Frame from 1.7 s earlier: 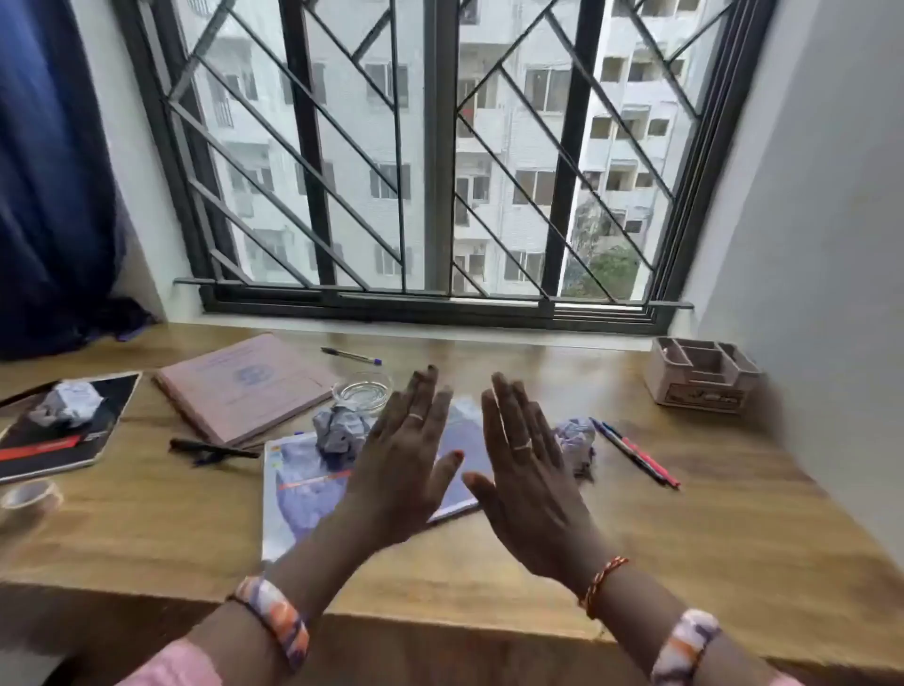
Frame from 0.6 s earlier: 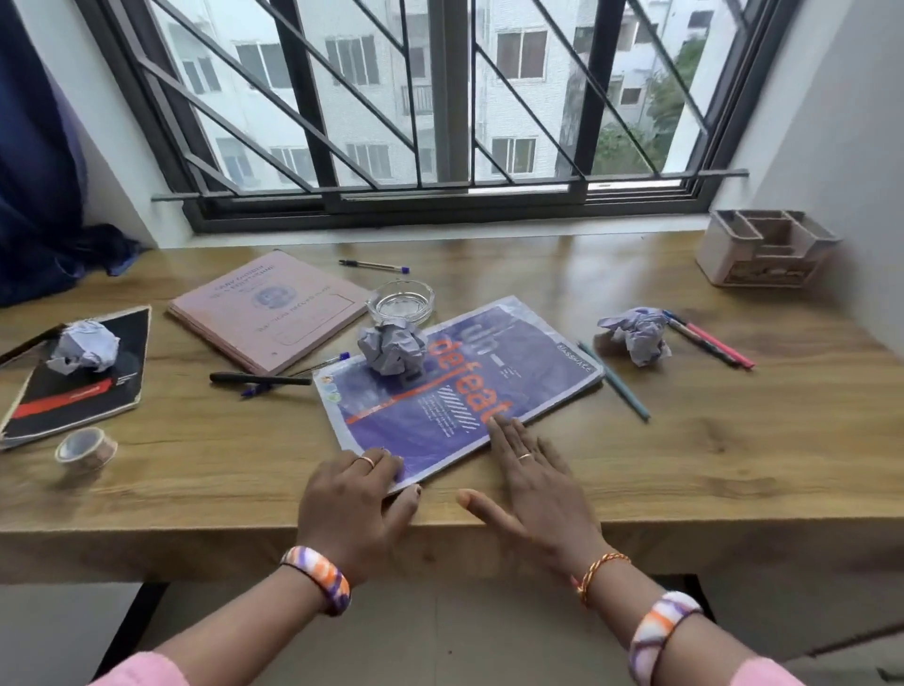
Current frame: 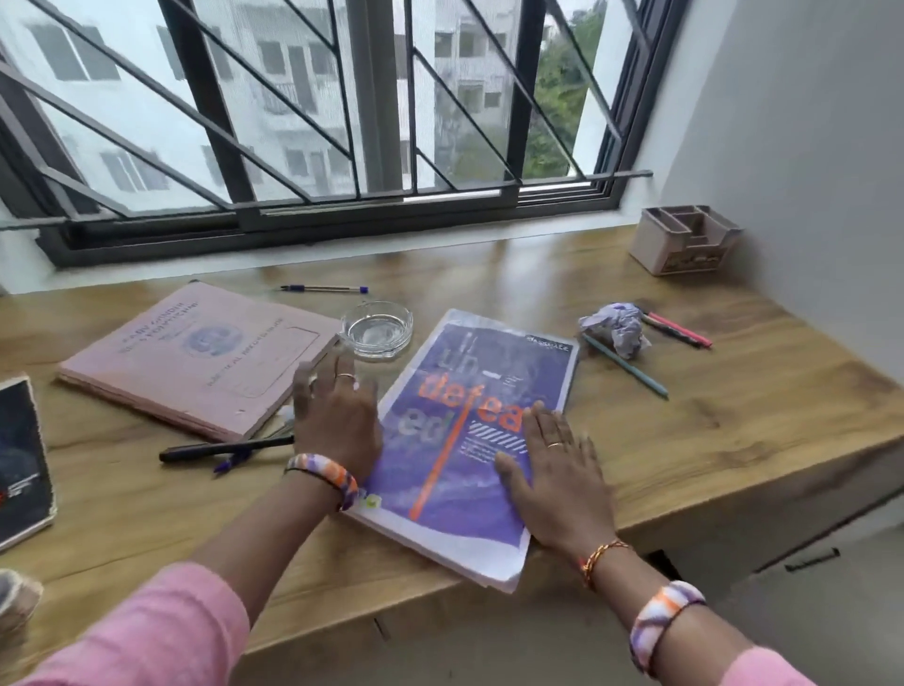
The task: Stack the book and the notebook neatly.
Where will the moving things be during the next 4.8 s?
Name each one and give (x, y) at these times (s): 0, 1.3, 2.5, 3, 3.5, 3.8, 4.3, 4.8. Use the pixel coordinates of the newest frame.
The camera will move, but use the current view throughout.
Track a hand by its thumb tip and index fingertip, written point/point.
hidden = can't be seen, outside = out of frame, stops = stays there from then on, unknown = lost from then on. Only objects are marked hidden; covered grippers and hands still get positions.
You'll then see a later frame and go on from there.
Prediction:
purple book: (463, 431) (578, 403) (611, 388) (609, 377) (579, 367) (635, 394) stops
pink record book: (205, 354) (205, 354) (205, 354) (205, 354) (205, 354) (205, 354) (227, 356) (195, 224)
crumpled paper ball: (304, 403) (326, 419) stops
crumpled paper ball: (614, 328) (610, 323) (641, 292) stops
green pen: (624, 365) hidden (623, 307) (645, 305) stops
left hand: (364, 429)/(365, 399) (560, 460)/(523, 407) (548, 445)/(506, 404) (572, 452)/(509, 409) (515, 420)/(511, 405) (231, 327)/(236, 320) (137, 358)/(150, 368) (54, 211)/(54, 211)
right hand: (500, 452)/(528, 402) (617, 371)/(595, 339) (625, 332)/(613, 299) (550, 403)/(548, 361) (558, 393)/(551, 365) (412, 328)/(402, 307) (273, 317)/(297, 314) (267, 204)/(283, 210)

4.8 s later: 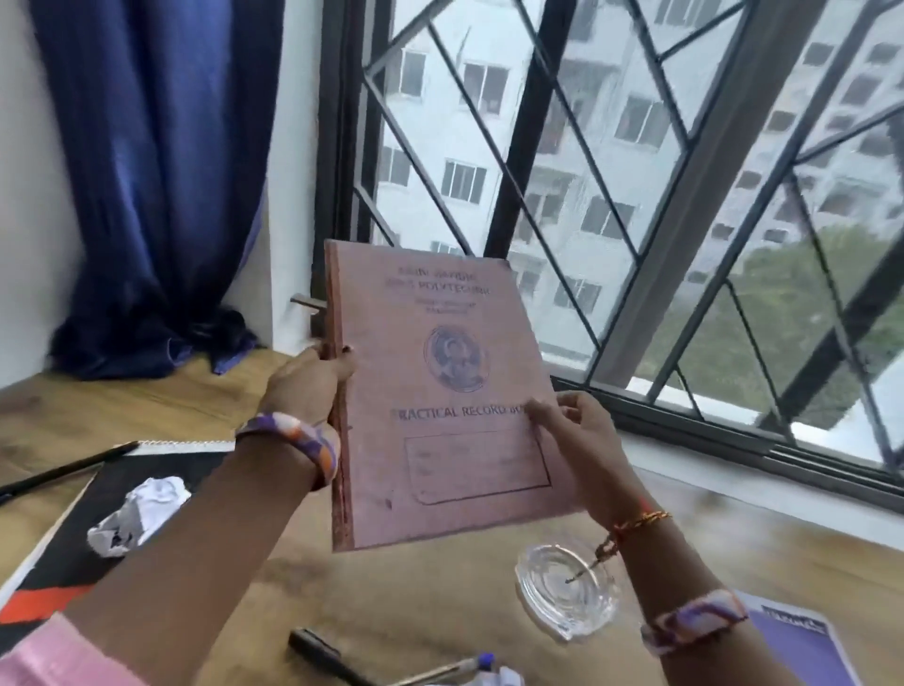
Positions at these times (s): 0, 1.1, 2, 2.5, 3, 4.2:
pink record book: (449, 389) outside (717, 670) (716, 631) stops
black spiral notepad with red stripe: (113, 530) (113, 530) (113, 530) (113, 530) (113, 530) (143, 552)
left hand: (352, 346)/(351, 339) (715, 661)/(675, 647) (710, 669)/(661, 640) outside (291, 563)/(298, 584) (103, 533)/(102, 538)
right hand: (527, 400)/(535, 405) outside outside outside (390, 662)/(375, 623) (182, 562)/(199, 569)

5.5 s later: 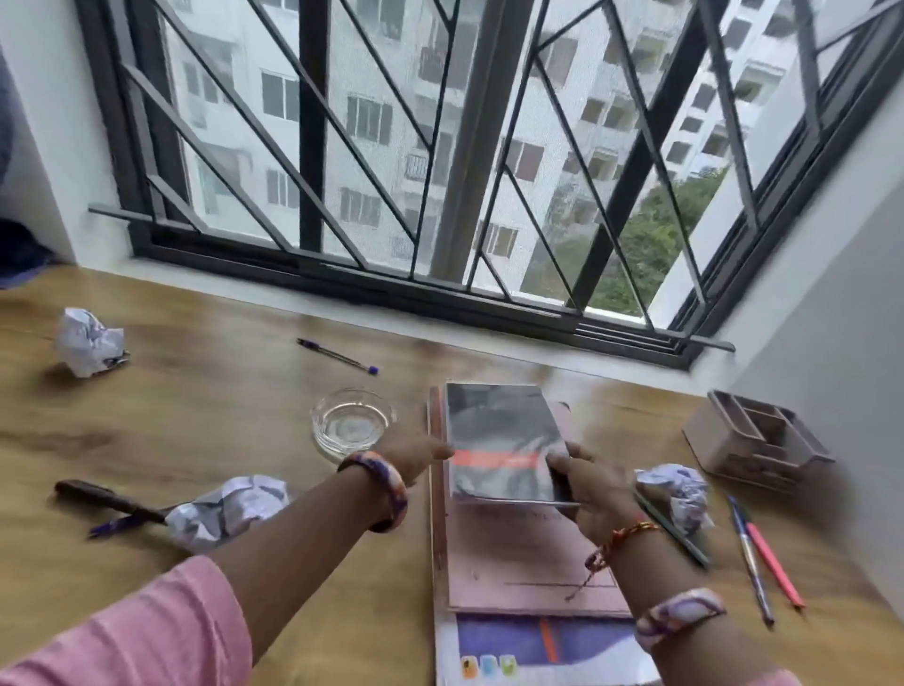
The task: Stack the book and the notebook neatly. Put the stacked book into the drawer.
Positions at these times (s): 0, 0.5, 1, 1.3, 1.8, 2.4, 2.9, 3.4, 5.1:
purple book: (544, 646) (544, 646) (544, 646) (544, 646) (533, 624) (541, 628) stops
pink record book: (523, 537) (523, 537) (545, 528) (550, 519) (559, 522) (563, 510) stops
black spiral notepad with red stripe: (501, 444) (497, 464) (488, 468) (498, 458) stops
left hand: (450, 446)/(437, 447) (458, 472)/(447, 470) (474, 488)/(453, 485) (500, 474)/(479, 475) (495, 520)/(485, 505) outside/(415, 648) outside outside outside
right hand: (544, 459)/(537, 443) (539, 486)/(532, 477) (586, 514)/(600, 497) (612, 537)/(623, 519) (615, 562)/(626, 534) (615, 676)/(666, 628) outside outside outside

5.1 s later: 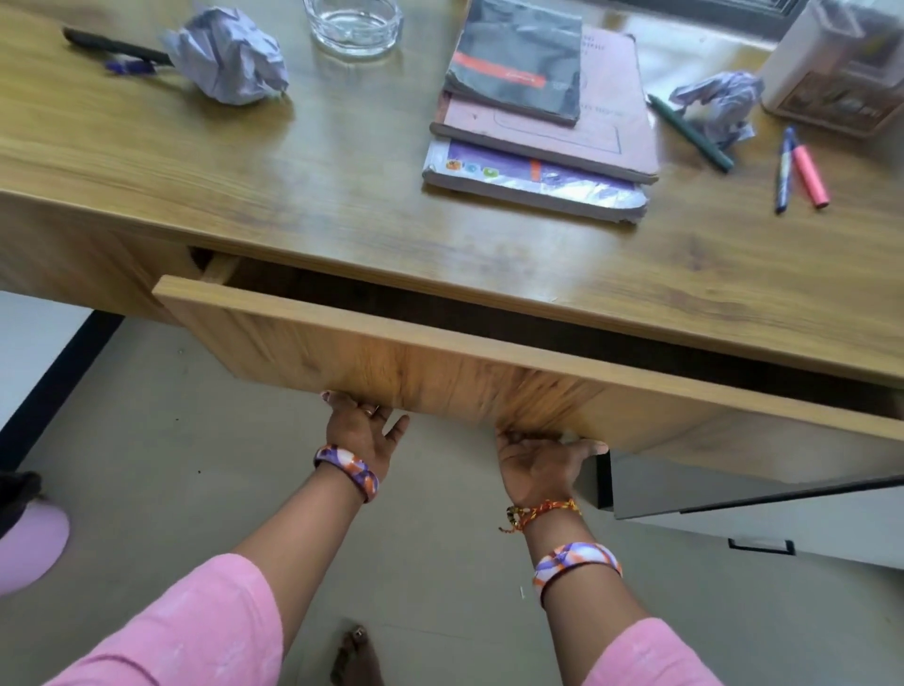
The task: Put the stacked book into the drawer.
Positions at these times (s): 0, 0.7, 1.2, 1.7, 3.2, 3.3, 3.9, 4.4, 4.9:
purple book: (534, 178) (534, 178) (534, 178) (534, 178) (534, 178) (534, 178) (534, 180) (527, 248) (518, 503)
pink record book: (579, 120) (579, 120) (579, 120) (579, 120) (579, 120) (579, 120) (579, 120) (588, 159) (588, 342)
black spiral notepad with red stripe: (517, 59) (517, 59) (517, 59) (517, 59) (517, 59) (517, 59) (517, 59) (513, 101) (490, 258)
wooden desk drawer: (516, 389) (525, 421) (524, 454) (522, 521) (483, 525) stops
left hand: (328, 385)/(357, 373) (514, 449)/(522, 394) (468, 621)/(481, 600) outside outside outside (457, 134)/(447, 146) (404, 208)/(409, 219) (439, 351)/(466, 392)
right hand: (584, 431)/(535, 418) (578, 493)/(586, 407) (635, 649)/(594, 630) outside outside outside (648, 220)/(635, 229) (647, 298)/(641, 300) (733, 493)/(672, 510)

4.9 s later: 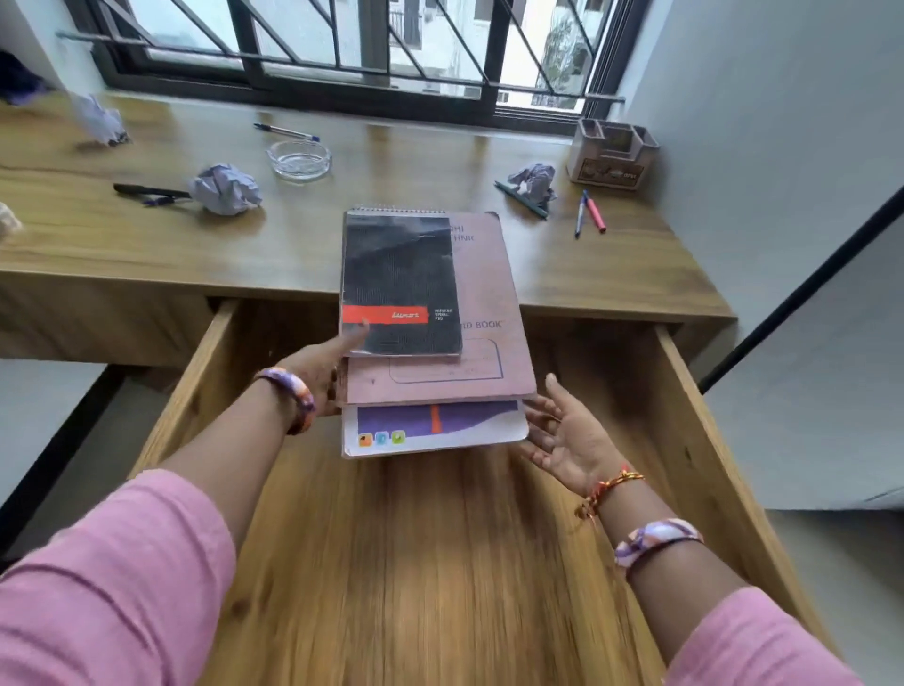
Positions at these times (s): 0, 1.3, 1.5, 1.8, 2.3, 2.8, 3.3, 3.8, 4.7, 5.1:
purple book: (434, 421) (606, 568) (608, 567) (607, 565) (600, 550) (597, 536) (597, 516) (601, 516) (614, 546) (614, 546)
pink record book: (466, 322) (616, 466) (624, 468) (617, 472) (609, 440) (607, 443) (600, 431) (555, 408) stops
black spiral notepad with red stripe: (400, 283) (547, 410) (550, 410) (548, 410) (544, 387) (539, 387) (532, 380) (575, 380) (587, 361) (587, 361)
left hand: (365, 320)/(388, 351) (546, 477)/(504, 457) (541, 486)/(513, 459) (561, 555)/(501, 458) (542, 502)/(505, 427) (532, 495)/(508, 431) (527, 476)/(507, 428) (591, 452)/(557, 416) outside outside
right hand: (542, 377)/(517, 399) (625, 657)/(652, 543) (621, 627)/(640, 542) (611, 607)/(634, 534) (609, 612)/(620, 534) (633, 559)/(614, 509) (626, 532)/(606, 505) (621, 529)/(604, 507) outside outside

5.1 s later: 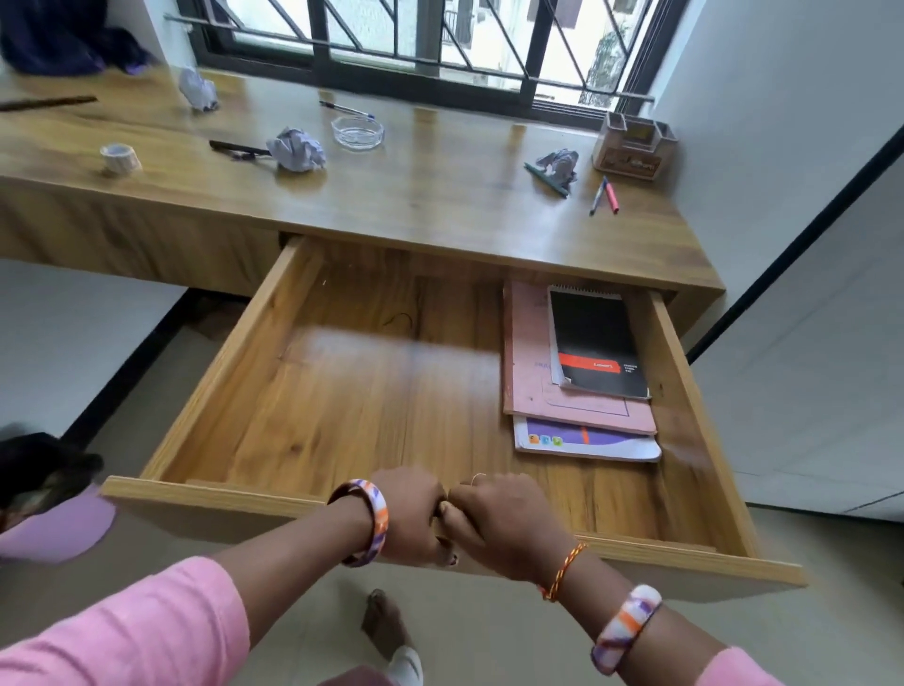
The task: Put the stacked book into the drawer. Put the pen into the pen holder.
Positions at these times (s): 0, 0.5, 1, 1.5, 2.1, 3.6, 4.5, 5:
wooden desk drawer: (452, 424) (459, 370) (464, 333) (467, 320) (469, 290) (477, 282) hidden hidden
left hand: (446, 548)/(411, 532) (452, 414)/(434, 407) (475, 323)/(471, 263) (467, 310)/(464, 262) (468, 256)/(465, 258) (474, 265)/(481, 222) (569, 202)/(560, 207) (598, 193)/(598, 182)
right hand: (443, 506)/(464, 520) (453, 410)/(469, 406) (460, 323)/(464, 294) (464, 294)/(472, 257) (461, 260)/(474, 252) (518, 284)/(516, 242) (592, 199)/(590, 204) (614, 199)/(615, 195)

